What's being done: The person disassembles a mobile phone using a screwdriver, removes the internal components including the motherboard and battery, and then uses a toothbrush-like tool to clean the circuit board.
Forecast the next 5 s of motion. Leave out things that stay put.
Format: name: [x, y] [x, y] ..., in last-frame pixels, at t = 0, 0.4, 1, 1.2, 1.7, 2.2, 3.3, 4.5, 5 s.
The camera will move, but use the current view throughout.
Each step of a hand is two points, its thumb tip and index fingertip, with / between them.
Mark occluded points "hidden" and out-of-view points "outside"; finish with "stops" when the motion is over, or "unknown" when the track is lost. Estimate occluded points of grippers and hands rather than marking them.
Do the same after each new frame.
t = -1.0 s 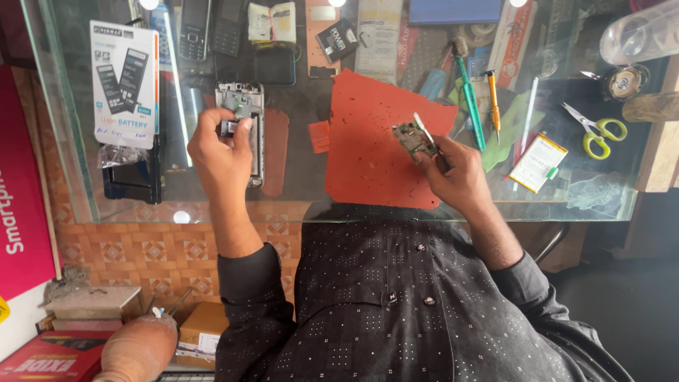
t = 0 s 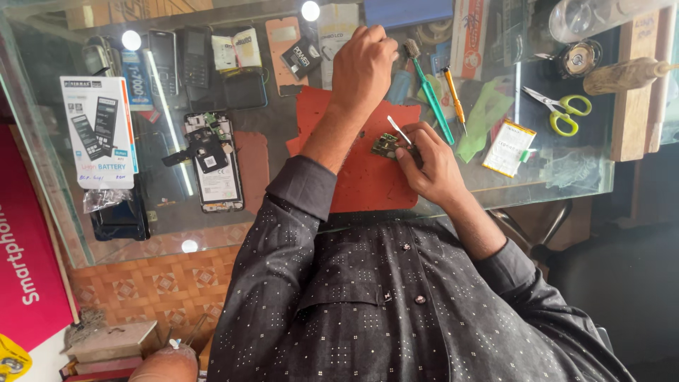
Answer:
green phone motherboard: [393, 146] [394, 146] [394, 137] [387, 159] [389, 166] [390, 168] [402, 167] [390, 148] [396, 155]
metal tweezers: [403, 135] [404, 134] [412, 129] [413, 135] [436, 137] [446, 157] [413, 213] [405, 168] [441, 130]
left hand: [393, 53]/[387, 57] [373, 59]/[365, 53] [231, 153]/[230, 143] [326, 157]/[324, 137] [369, 163]/[375, 151] [380, 176]/[381, 159] [376, 184]/[375, 173] [236, 140]/[226, 130] [376, 164]/[377, 137]
right hand: [402, 152]/[405, 145] [402, 148]/[404, 141] [402, 142]/[406, 141] [399, 165]/[397, 158] [417, 165]/[414, 160] [416, 169]/[422, 161] [417, 175]/[410, 175] [410, 150]/[409, 148] [415, 157]/[415, 151]

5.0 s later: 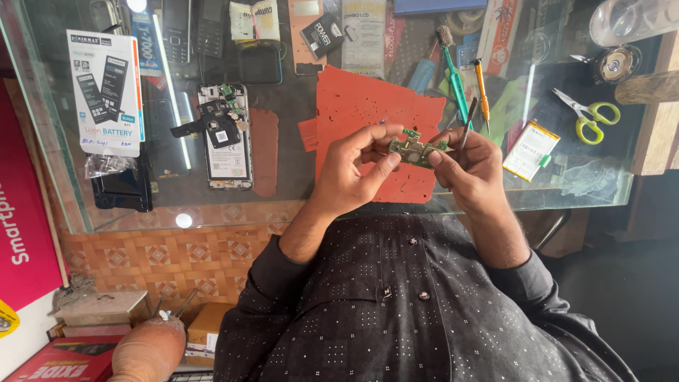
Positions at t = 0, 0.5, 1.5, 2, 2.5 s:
green phone motherboard: [418, 150] [420, 151] [451, 116] [429, 142] [403, 131]
metal tweezers: [467, 127] [462, 143] [483, 128] [459, 133] [547, 94]
left hand: [397, 157]/[401, 128] [397, 154]/[393, 139] [253, 113]/[249, 110] [289, 127]/[296, 109] [397, 149]/[401, 118]
right hand: [436, 153]/[436, 146] [432, 158]/[437, 144] [460, 125]/[471, 120] [439, 137]/[439, 130] [534, 122]/[549, 96]

